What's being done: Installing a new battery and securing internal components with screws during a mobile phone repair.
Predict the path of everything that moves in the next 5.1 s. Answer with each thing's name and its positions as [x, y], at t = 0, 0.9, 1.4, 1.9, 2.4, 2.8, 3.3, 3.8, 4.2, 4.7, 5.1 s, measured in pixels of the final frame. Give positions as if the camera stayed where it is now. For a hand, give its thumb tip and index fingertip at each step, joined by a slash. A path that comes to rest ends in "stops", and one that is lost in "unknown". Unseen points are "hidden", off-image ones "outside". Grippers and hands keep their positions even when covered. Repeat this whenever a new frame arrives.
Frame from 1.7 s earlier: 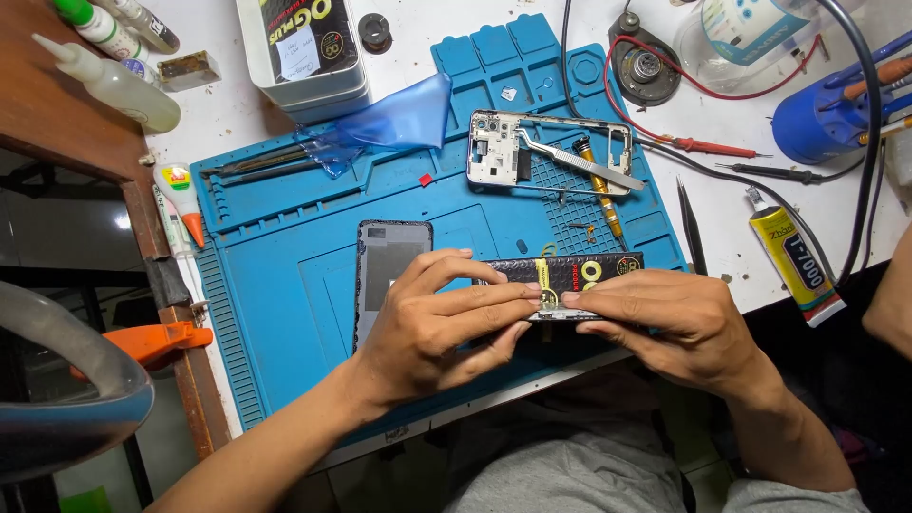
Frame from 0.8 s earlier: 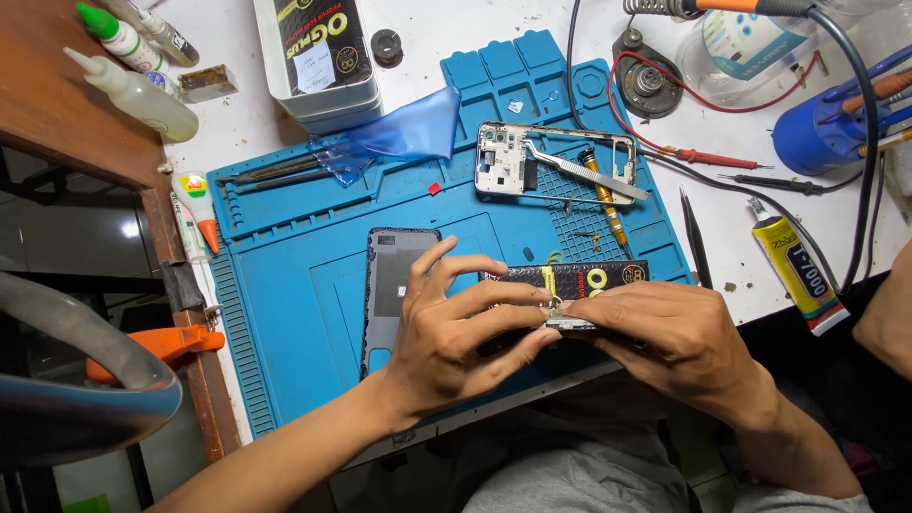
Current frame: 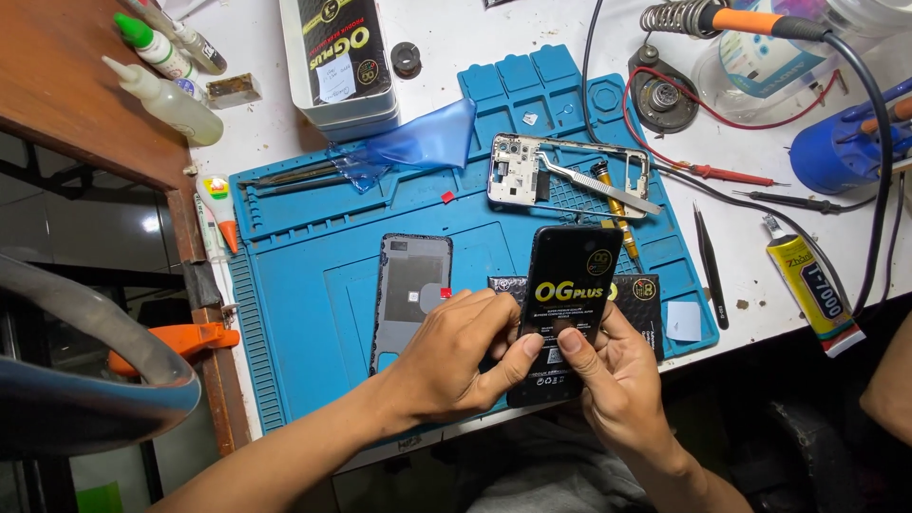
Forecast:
opened phone with battery: [567, 299] [566, 322] [635, 334] [592, 319] [574, 316] stops
small copper-coloured flex part: [602, 248] [602, 248] [602, 248] [602, 248] [602, 248] [602, 248] [597, 247] [592, 246] [603, 243] [637, 286] [575, 352]
left hand: [536, 345]/[503, 347] [535, 349]/[493, 353] [524, 332]/[502, 328] [527, 385]/[504, 271] [529, 382]/[502, 268] [519, 327]/[492, 237] [483, 279]/[484, 244] [485, 275]/[483, 254] [484, 273]/[484, 252] [503, 292]/[505, 267] [543, 361]/[533, 320]
right hand: [565, 337]/[560, 293] [555, 363]/[564, 316] [638, 360]/[668, 349] [609, 352]/[594, 326] [582, 369]/[577, 329] [652, 195]/[647, 154] [598, 255]/[600, 232] [588, 253]/[591, 238] [613, 243]/[607, 236] [653, 298]/[651, 277] [591, 362]/[591, 349]

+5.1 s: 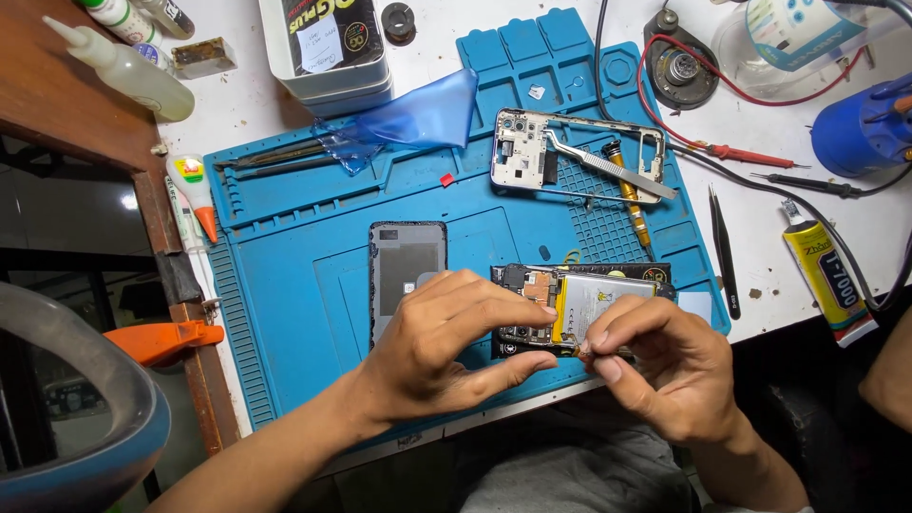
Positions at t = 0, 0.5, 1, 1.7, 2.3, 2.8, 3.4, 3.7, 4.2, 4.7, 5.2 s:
small copper-coloured flex part: [586, 351] [559, 350] [567, 352] hidden hidden hidden hidden hidden hidden hidden hidden
left hand: [554, 363]/[544, 320] [547, 355]/[549, 344] [554, 366]/[546, 310] [525, 296]/[510, 273] [526, 300]/[508, 272] [525, 300]/[507, 275] [522, 299]/[505, 273] [522, 297]/[508, 272] [518, 292]/[504, 271] [514, 289]/[501, 269] [500, 283]/[501, 268]
right hand: [603, 361]/[602, 347] [563, 375]/[577, 350] [574, 377]/[582, 356] [586, 360]/[558, 335] [584, 366]/[550, 329] [585, 363]/[553, 333] [543, 361]/[550, 332] [535, 357]/[549, 336] [533, 357]/[550, 334] [553, 358]/[553, 333] [559, 356]/[560, 329]

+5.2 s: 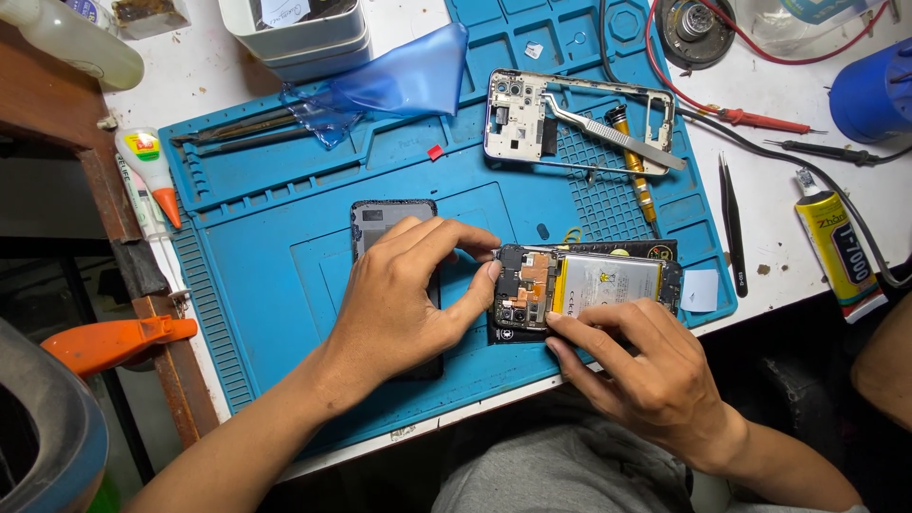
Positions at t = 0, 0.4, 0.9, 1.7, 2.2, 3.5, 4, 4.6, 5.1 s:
left hand: [492, 268]/[493, 251] [492, 267]/[493, 252] [489, 270]/[490, 252] [488, 265]/[490, 251] [490, 267]/[492, 252] [489, 262]/[490, 248] [489, 264]/[491, 250] [488, 263]/[489, 246] [476, 250]/[481, 230]
right hand: [555, 343]/[557, 315] [535, 351]/[542, 318] [532, 356]/[547, 323] [541, 361]/[553, 324] [563, 349]/[563, 316] [569, 356]/[572, 330] [569, 347]/[578, 335] [591, 347]/[616, 316] [626, 215]/[635, 152]

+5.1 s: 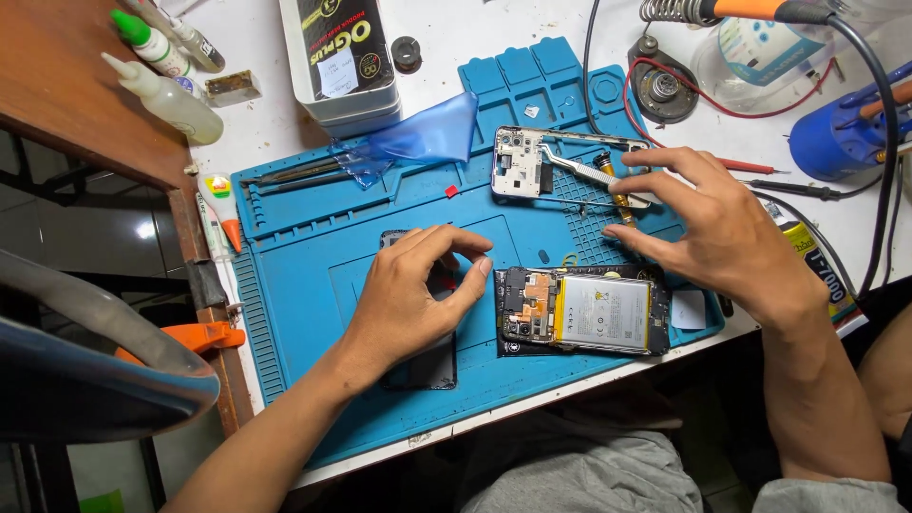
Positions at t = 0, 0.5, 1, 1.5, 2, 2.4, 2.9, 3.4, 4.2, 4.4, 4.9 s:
phone middle frame: [571, 167] [575, 159] [585, 162] [601, 150] [589, 136] [533, 234] [503, 266] [499, 272] [539, 292] [559, 314] [591, 317]
small dark button flex: hidden hidden hidden hidden hidden [585, 222] [538, 246] [578, 206] [571, 173] stops
left hand: [485, 266]/[488, 251] [484, 264]/[488, 251] [486, 265]/[487, 252] [495, 269]/[491, 253] [492, 265]/[489, 249] [463, 255]/[454, 186] [462, 233]/[474, 228] [460, 230]/[471, 228] [481, 253]/[504, 254] [505, 279]/[531, 276] [547, 384]/[540, 261]
right hand: [613, 240]/[616, 188] [618, 196]/[628, 188] [635, 188]/[652, 183] [657, 173]/[676, 171] [676, 160]/[686, 153] [616, 231]/[612, 222] [534, 283]/[543, 230] [580, 212]/[590, 207] [594, 337]/[637, 228] [559, 377]/[599, 302] [606, 382]/[628, 315]

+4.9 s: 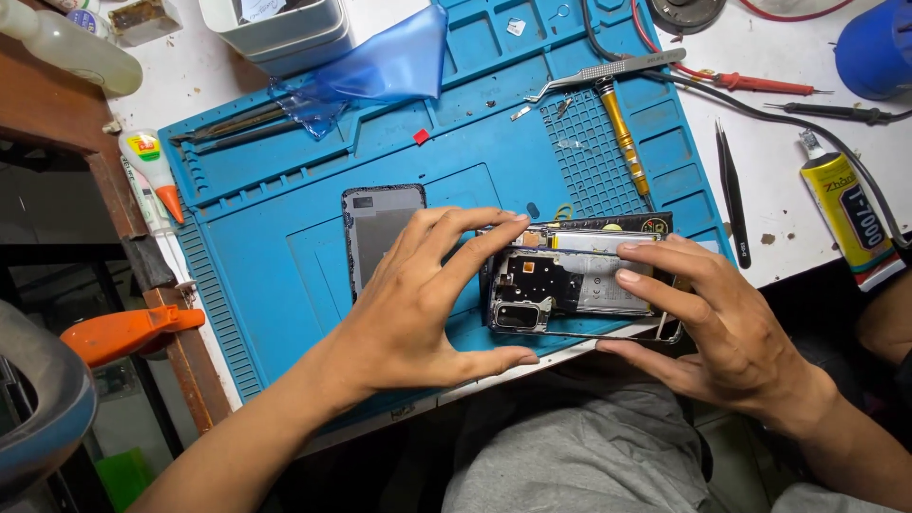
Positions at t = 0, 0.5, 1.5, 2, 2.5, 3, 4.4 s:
left hand: [534, 360]/[523, 221] [515, 329]/[513, 225] [518, 327]/[511, 218] [516, 329]/[513, 219] [521, 327]/[515, 215] [526, 324]/[516, 216] [526, 320]/[514, 211]
right hand: [603, 349]/[628, 278] [595, 334]/[605, 273] [600, 333]/[592, 274] [598, 334]/[597, 275] [603, 330]/[593, 280] [591, 332]/[588, 294] [602, 322]/[575, 313]

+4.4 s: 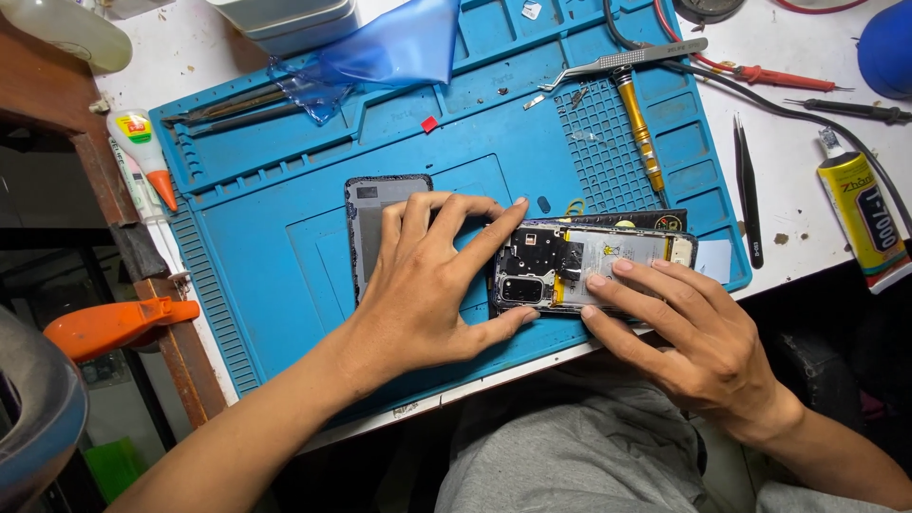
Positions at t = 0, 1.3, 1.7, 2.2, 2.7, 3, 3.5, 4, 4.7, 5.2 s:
left hand: [534, 317]/[524, 204] [508, 312]/[515, 209] [508, 313]/[512, 212] [511, 310]/[516, 211] [510, 311]/[520, 212] [541, 293]/[527, 205] [548, 294]/[550, 220] [545, 289]/[545, 250] [547, 293]/[545, 237] [546, 296]/[543, 237]
right hand: [612, 320]/[585, 310] [591, 319]/[568, 311] [590, 319]/[568, 311] [589, 319]/[567, 311] [590, 320]/[569, 311] [593, 322]/[565, 311] [594, 323]/[570, 310] [609, 322]/[570, 310] [573, 259]/[577, 236] [569, 253]/[585, 246]

